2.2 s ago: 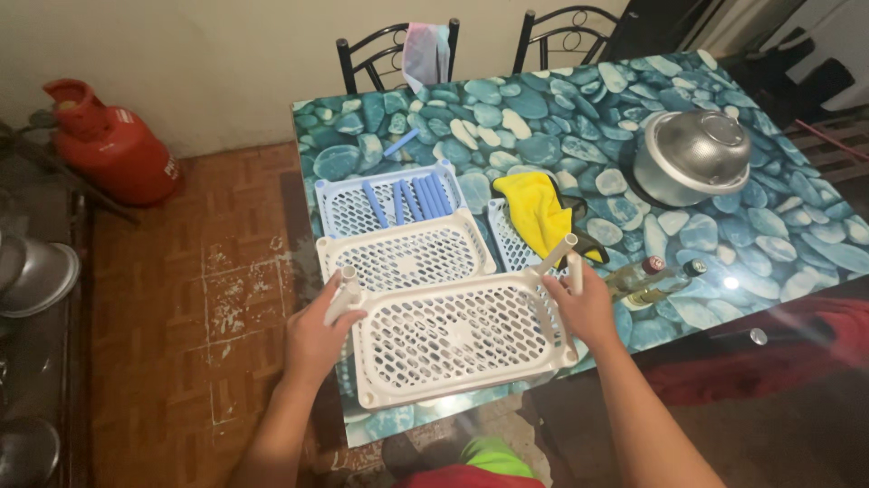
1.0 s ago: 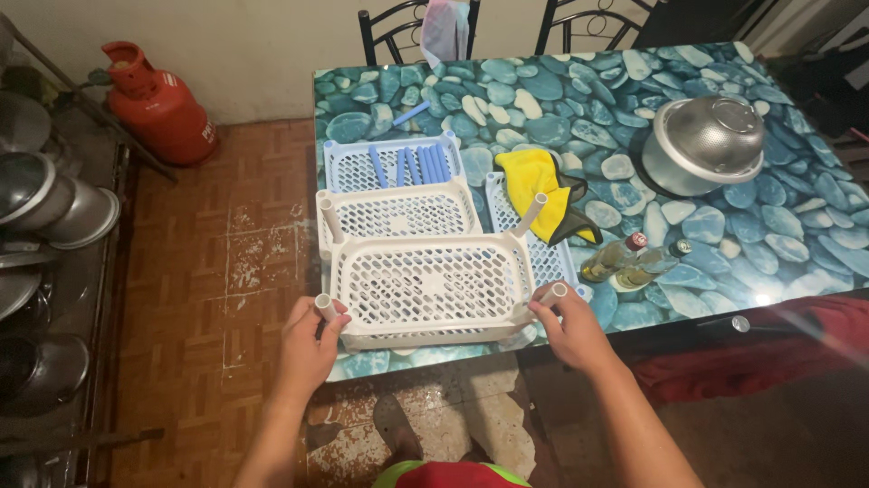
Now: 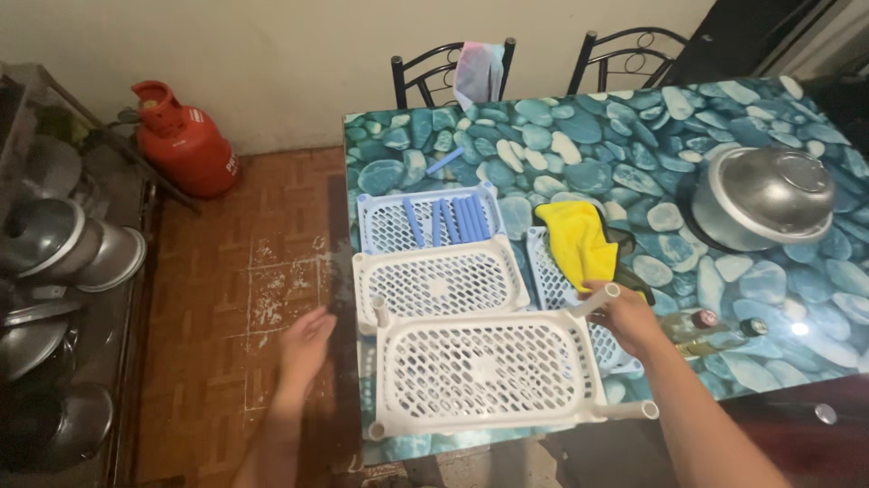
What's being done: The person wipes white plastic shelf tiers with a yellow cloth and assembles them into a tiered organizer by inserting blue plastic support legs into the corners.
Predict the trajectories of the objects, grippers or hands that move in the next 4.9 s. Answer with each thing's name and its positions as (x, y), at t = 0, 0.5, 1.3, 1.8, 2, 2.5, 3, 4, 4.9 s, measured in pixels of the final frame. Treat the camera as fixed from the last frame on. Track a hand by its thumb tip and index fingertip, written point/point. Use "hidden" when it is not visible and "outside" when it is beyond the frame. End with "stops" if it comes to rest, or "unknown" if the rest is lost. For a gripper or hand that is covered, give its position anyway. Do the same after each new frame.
white perforated shelf tray: (437, 287) (441, 286) (506, 328) (508, 343) (509, 345) (503, 342) (502, 352) (501, 359) (490, 337)
left hand: (331, 321)/(325, 307) (365, 309)/(362, 291) (378, 361)/(373, 326) (375, 369)/(371, 337) (377, 371)/(371, 339) (382, 373)/(371, 333) (381, 360)/(373, 363) (381, 359)/(357, 367) (375, 275)/(381, 283)
right hand: (600, 290)/(586, 284) (533, 288)/(527, 278) (663, 365)/(647, 321) (666, 385)/(650, 340) (671, 388)/(655, 342) (656, 383)/(641, 345) (657, 395)/(647, 367) (600, 352)/(626, 308) (613, 276)/(594, 284)

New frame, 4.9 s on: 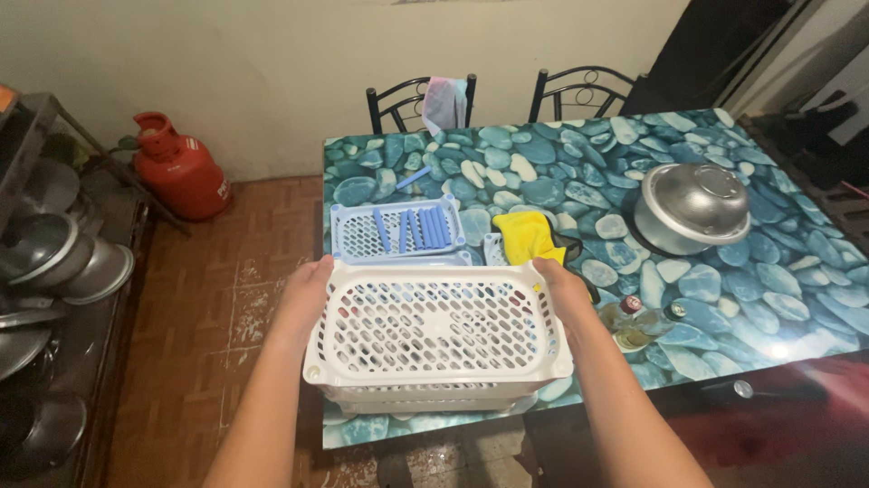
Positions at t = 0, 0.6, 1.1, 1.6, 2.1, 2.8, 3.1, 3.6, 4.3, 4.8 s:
white perforated shelf tray: (436, 324) (442, 329) (420, 308) (386, 325) (455, 313) (495, 186) (515, 144) (526, 102) (527, 95) (536, 99)
white tiered plastic rack: (432, 401) (432, 401) (417, 403) (392, 429) (444, 420) (483, 266) (503, 207) (518, 152) (512, 159) (517, 160)
left hand: (329, 261)/(336, 271) (319, 362)/(318, 337) (333, 409)/(323, 413) (302, 451)/(292, 455) (347, 422)/(337, 411) (397, 278)/(390, 271) (429, 218)/(422, 208) (457, 161)/(449, 154) (461, 171)/(445, 162) (440, 215)/(425, 203)
right hand: (539, 265)/(526, 274) (544, 389)/(538, 366) (504, 390)/(503, 381) (481, 384)/(483, 371) (537, 398)/(537, 385) (564, 274)/(568, 266) (566, 221)/(574, 216) (570, 161)/(581, 157) (565, 172)/(585, 169) (571, 209)/(594, 208)

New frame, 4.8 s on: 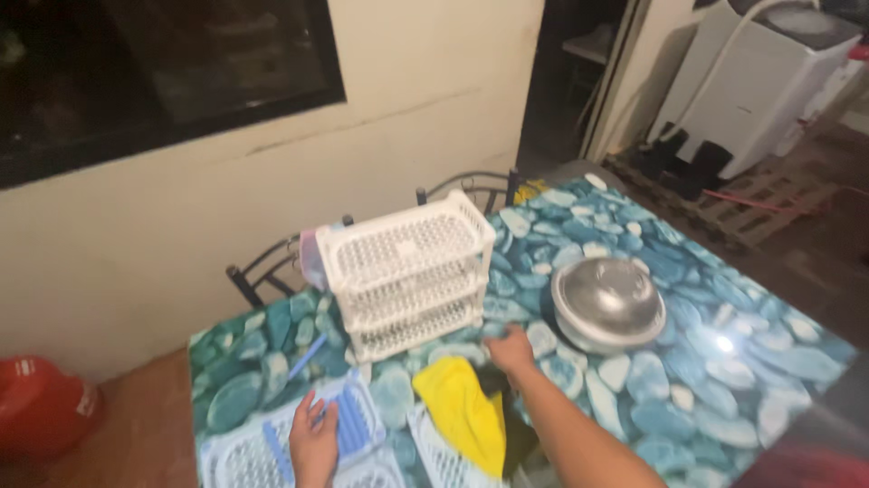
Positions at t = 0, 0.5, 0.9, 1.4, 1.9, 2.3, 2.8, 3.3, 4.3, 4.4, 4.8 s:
yellow and black cloth: (464, 411) (464, 411) (464, 411) (464, 411) (460, 399) (434, 419) outside outside outside outside outside
light blue perforated shelf tray: (369, 474) (369, 474) (369, 474) (369, 474) (369, 474) outside outside outside outside outside outside
left hand: (335, 403)/(314, 388) outside/(291, 483) outside outside outside outside outside outside outside outside outside
right hand: (482, 338)/(506, 325) (455, 460)/(456, 424) outside/(446, 482) outside (471, 453)/(486, 405) (441, 445)/(448, 426) outside outside outside outside outside

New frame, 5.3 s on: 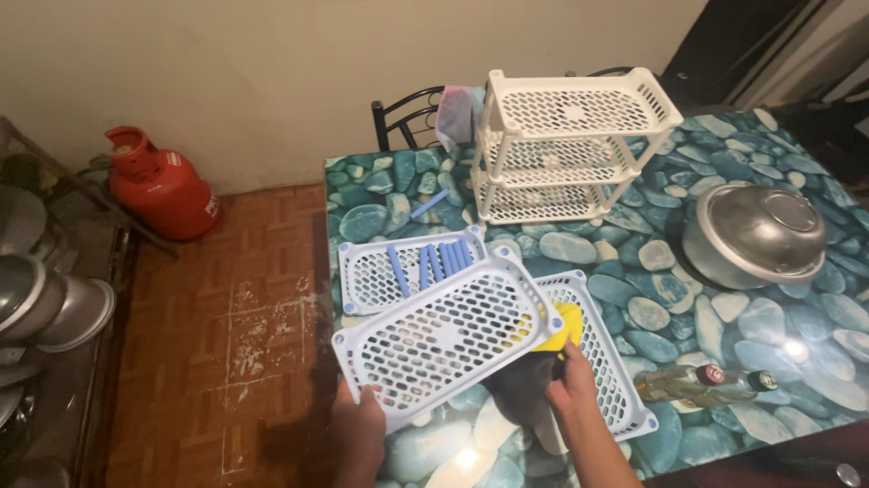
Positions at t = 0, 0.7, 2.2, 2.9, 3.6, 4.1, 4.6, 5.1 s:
yellow and black cloth: (539, 359) (470, 341) (515, 441) (439, 404) (497, 453) (479, 456) stops
light blue perforated shelf tray: (447, 336) (510, 368) (439, 377) (447, 375) stops
blue plastic support leg: (424, 268) (424, 268) (424, 268) (424, 268) (424, 268) (424, 268) (421, 270) (407, 286)
blue plastic support leg: (436, 264) (436, 264) (436, 264) (436, 264) (436, 264) (436, 264) (433, 264) (465, 275)
blue plastic support leg: (447, 262) (447, 262) (447, 262) (447, 262) (447, 262) (447, 262) (441, 263) (475, 278)
left hand: (368, 389)/(364, 372) (404, 394)/(403, 377) (363, 401)/(366, 389) (427, 396)/(404, 353) (468, 449)/(474, 436) (420, 315)/(409, 308) (426, 287)/(409, 276) (415, 288)/(411, 287)
right hand: (563, 334)/(553, 323) (527, 355)/(492, 343) (549, 412)/(516, 412) (448, 375)/(440, 369) (498, 379)/(500, 390) (449, 301)/(454, 300) (434, 281)/(447, 271) (476, 289)/(483, 272)

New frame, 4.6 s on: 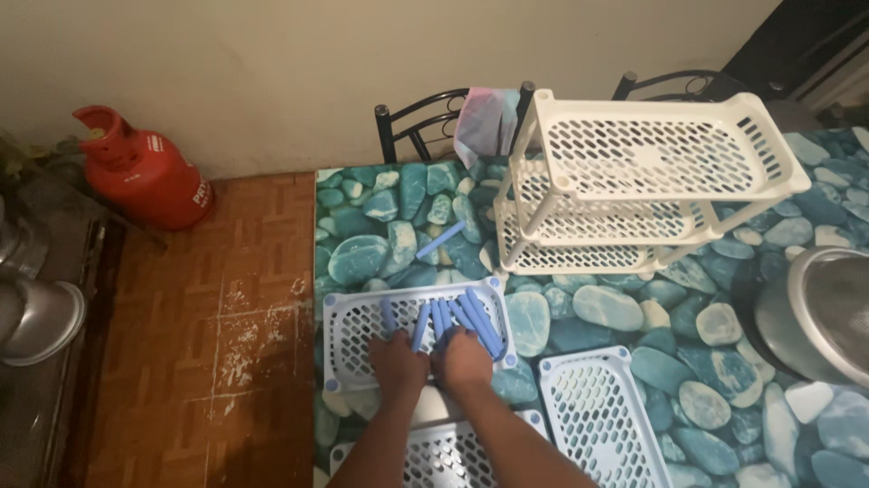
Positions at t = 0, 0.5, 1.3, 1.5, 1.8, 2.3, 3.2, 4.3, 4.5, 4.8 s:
light blue perforated shelf tray: (417, 332) (410, 345) (409, 358) stops
blue plastic support leg: (388, 319) (398, 333) (293, 409) (297, 401) (314, 382) (313, 396) outside outside outside outside
blue plastic support leg: (421, 327) (400, 358) (300, 458) (304, 451) (320, 431) (320, 444) (320, 457) stops
blue plastic support leg: (437, 320) (475, 351) (557, 421) (553, 419) stops
blue plastic support leg: (447, 316) (487, 350) (570, 407) (566, 402) (564, 397) (563, 398) outside outside outside outside
left hand: (425, 353)/(406, 335) (410, 365)/(406, 358) (329, 469)/(315, 456) (333, 462)/(318, 454) (340, 448)/(326, 434) (338, 453)/(324, 440) outside outside outside outside
right hand: (436, 352)/(453, 337) (488, 379)/(499, 355) (552, 432)/(564, 414) (550, 429)/(561, 413) (548, 426)/(563, 409) (547, 426)/(565, 408) outside outside outside outside

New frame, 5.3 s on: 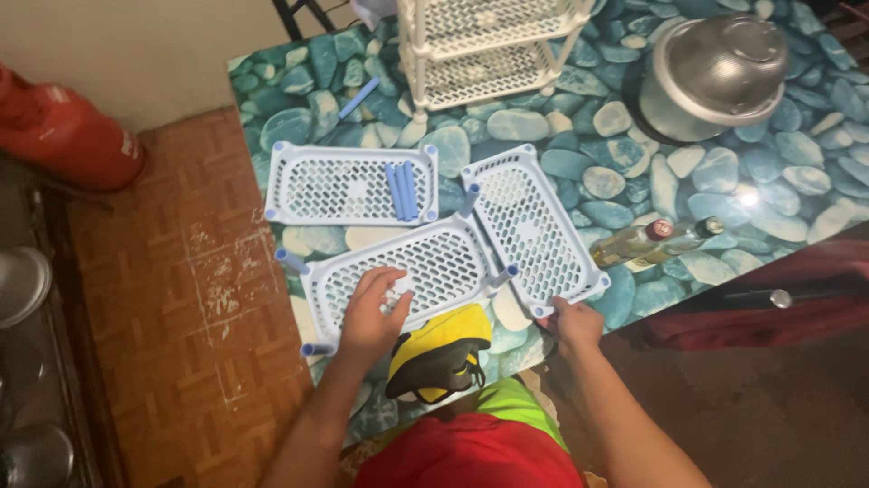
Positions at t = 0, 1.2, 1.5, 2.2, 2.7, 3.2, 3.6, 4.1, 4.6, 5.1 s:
yellow and black cloth: (439, 354) (439, 354) (439, 354) (430, 369) (476, 293) (462, 277) (430, 278) (475, 233) (382, 253) (497, 212)
light blue perforated shelf tray: (530, 230) (405, 260) (386, 275) (353, 268) (376, 264) (390, 280) (401, 274) (367, 271) (332, 267) (306, 260)
left hand: (408, 298)/(403, 273) (263, 297)/(289, 302) (264, 320)/(283, 322) (276, 339)/(269, 302) (321, 364)/(315, 321) (346, 372)/(335, 315) (346, 367)/(335, 303) (313, 392)/(302, 336) (296, 376)/(284, 321) (268, 387)/(258, 340)
right hand: (553, 299)/(553, 305) (518, 248)/(518, 258) (496, 248)/(499, 257) (447, 378)/(447, 365) (473, 256)/(441, 237) (384, 287)/(392, 238) (353, 309)/(333, 263) (420, 262)/(425, 214) (363, 351)/(341, 328) (555, 232)/(528, 217)

